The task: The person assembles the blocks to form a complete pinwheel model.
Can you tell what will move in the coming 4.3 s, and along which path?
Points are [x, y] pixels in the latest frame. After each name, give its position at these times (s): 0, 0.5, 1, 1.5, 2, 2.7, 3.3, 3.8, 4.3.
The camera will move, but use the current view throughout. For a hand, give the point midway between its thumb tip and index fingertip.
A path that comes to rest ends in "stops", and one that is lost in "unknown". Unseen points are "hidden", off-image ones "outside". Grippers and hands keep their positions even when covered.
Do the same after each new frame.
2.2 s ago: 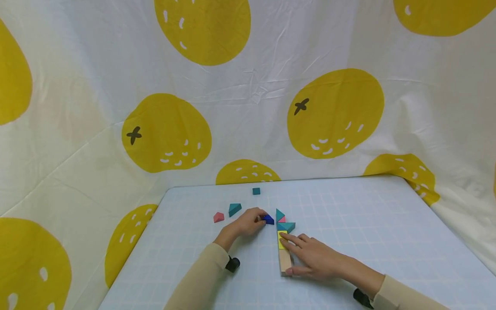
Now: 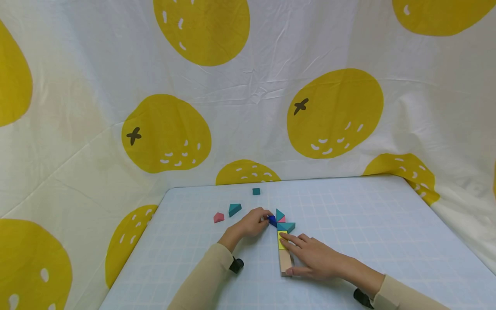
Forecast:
left hand: [271, 222] [271, 222] [271, 222] [272, 222] [273, 222] [272, 222] [272, 223] [261, 219] [237, 208]

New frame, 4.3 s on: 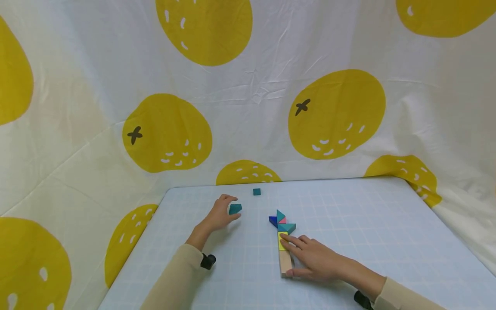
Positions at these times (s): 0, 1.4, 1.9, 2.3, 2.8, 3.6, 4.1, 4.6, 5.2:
teal triangular block: [235, 208] [250, 216] [258, 221] [262, 223] [264, 223] [268, 224] stops
left hand: [237, 209] [248, 218] [257, 223] [261, 225] [262, 229] [267, 229] [268, 228] [268, 229] [248, 226]

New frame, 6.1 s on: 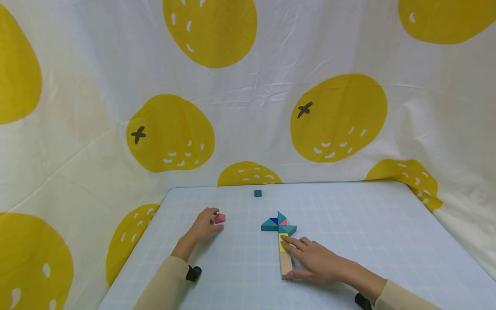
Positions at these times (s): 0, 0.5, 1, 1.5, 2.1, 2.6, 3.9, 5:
pink triangular block: [219, 219] [221, 220] [225, 223] [234, 226] [249, 233] [258, 238] [260, 240] [263, 239]
left hand: [219, 221] [218, 224] [223, 228] [233, 230] [249, 238] [258, 243] [261, 245] [265, 246]

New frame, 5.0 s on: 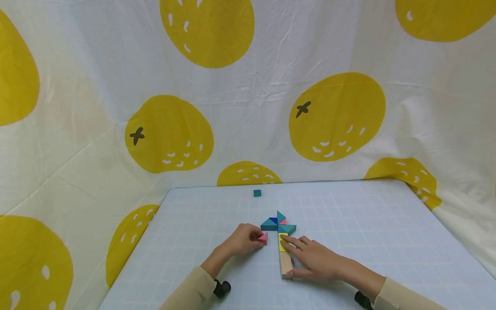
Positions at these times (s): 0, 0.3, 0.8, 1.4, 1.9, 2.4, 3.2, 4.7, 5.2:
pink triangular block: [263, 239] [265, 238] [269, 236] [270, 235] [271, 237] [268, 235] [271, 234] [273, 228] [273, 228]

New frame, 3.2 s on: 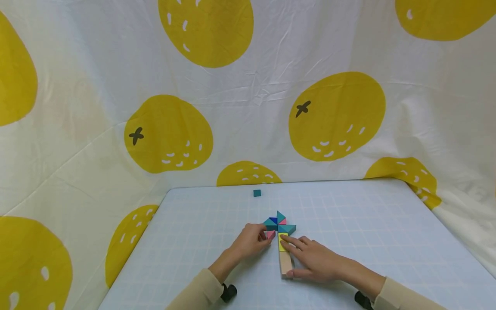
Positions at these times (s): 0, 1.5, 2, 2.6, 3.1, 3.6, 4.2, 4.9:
left hand: [271, 242] [272, 239] [271, 239] [261, 221] [259, 201] [256, 197] [259, 193] [252, 194]

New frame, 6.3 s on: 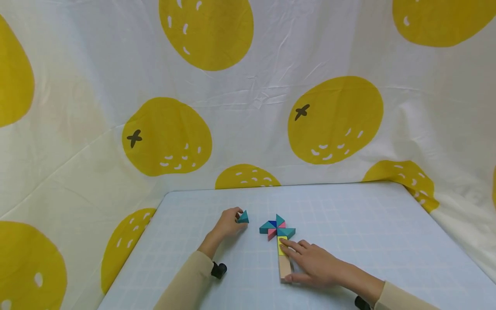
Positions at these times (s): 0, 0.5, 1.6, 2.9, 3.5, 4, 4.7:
teal triangular block: [243, 218] [244, 216] [253, 240] [264, 254] [265, 252] [265, 251] [268, 250]
left hand: [244, 221] [248, 219] [255, 246] [266, 259] [262, 253] [267, 258] [268, 261]

